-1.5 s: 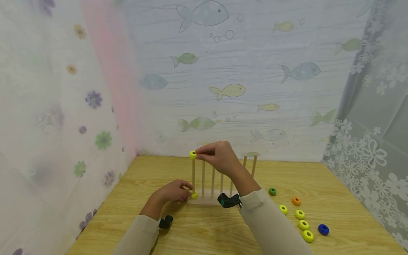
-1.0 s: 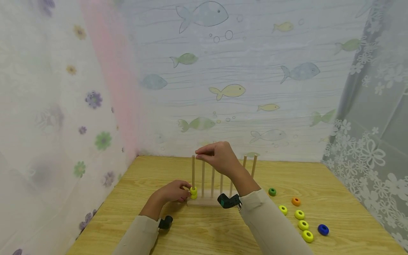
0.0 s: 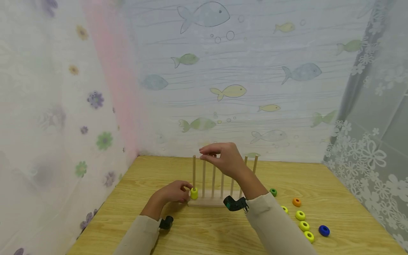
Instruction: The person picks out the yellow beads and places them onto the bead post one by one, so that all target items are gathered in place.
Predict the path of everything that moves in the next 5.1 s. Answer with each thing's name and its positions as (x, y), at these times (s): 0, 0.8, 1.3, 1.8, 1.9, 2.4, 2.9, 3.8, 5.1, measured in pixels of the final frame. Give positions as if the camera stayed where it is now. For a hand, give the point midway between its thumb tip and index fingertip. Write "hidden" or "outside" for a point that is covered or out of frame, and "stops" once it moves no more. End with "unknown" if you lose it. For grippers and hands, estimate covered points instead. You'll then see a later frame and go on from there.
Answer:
right hand: (198, 156) (214, 164) (227, 171) (239, 175) (242, 175) (256, 178) (271, 178) (282, 200) (281, 210)

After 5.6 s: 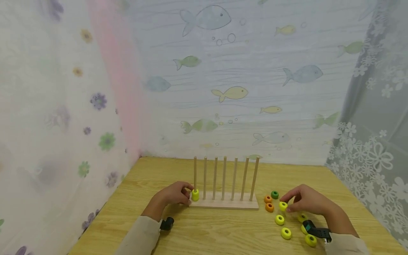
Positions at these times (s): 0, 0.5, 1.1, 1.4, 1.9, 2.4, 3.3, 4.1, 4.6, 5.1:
yellow bead: (283, 206) (281, 194) (277, 184) (273, 177) (266, 169) (258, 163) (245, 156) (231, 156) (220, 156) (213, 155)
right hand: (281, 205) (279, 194) (274, 185) (271, 178) (263, 170) (255, 166) (243, 159) (229, 159) (220, 159) (212, 158)

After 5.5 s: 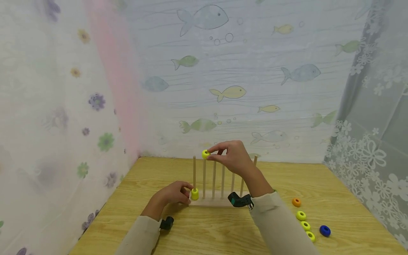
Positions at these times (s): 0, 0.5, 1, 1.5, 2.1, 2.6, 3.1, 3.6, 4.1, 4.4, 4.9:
yellow bead: (206, 154) (200, 154) (197, 154) (194, 154) (193, 156) (193, 158) (193, 159) (194, 160) (194, 187) stops
right hand: (205, 156) (199, 156) (197, 155) (194, 156) (194, 157) (194, 160) (194, 160) (194, 161) (194, 160) (194, 160) (200, 154)

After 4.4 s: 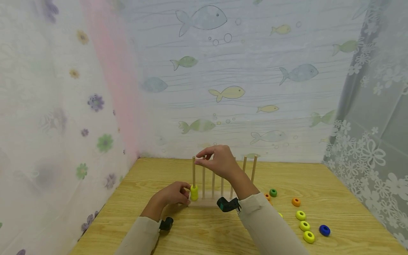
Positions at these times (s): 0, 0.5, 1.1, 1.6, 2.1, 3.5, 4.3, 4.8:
right hand: (194, 160) (200, 155) (214, 159) (226, 164) (240, 172) (292, 190) (301, 211) (297, 213)

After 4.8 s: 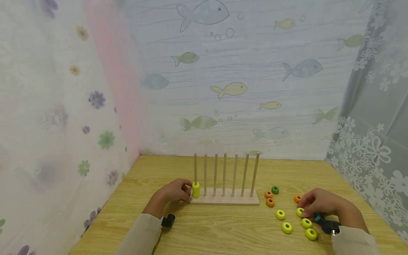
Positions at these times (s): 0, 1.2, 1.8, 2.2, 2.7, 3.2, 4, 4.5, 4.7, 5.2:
yellow bead: (300, 212) (295, 202) (291, 191) (286, 186) (279, 181) (272, 174) (260, 159) (251, 156) (246, 154) (236, 153)
right hand: (299, 211) (293, 202) (288, 192) (281, 186) (276, 181) (268, 176) (256, 161) (248, 158) (243, 157) (233, 155)

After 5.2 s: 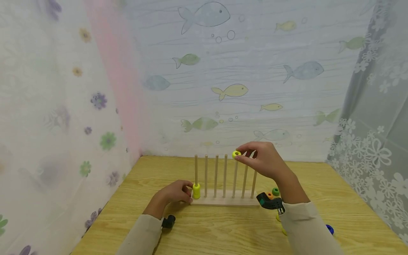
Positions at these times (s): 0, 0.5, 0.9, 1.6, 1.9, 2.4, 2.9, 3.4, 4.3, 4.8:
yellow bead: (237, 154) (226, 153) (221, 151) (209, 151) (204, 152) (199, 153) (197, 154) stops
right hand: (233, 156) (224, 154) (219, 153) (208, 152) (203, 153) (198, 154) (196, 154) stops

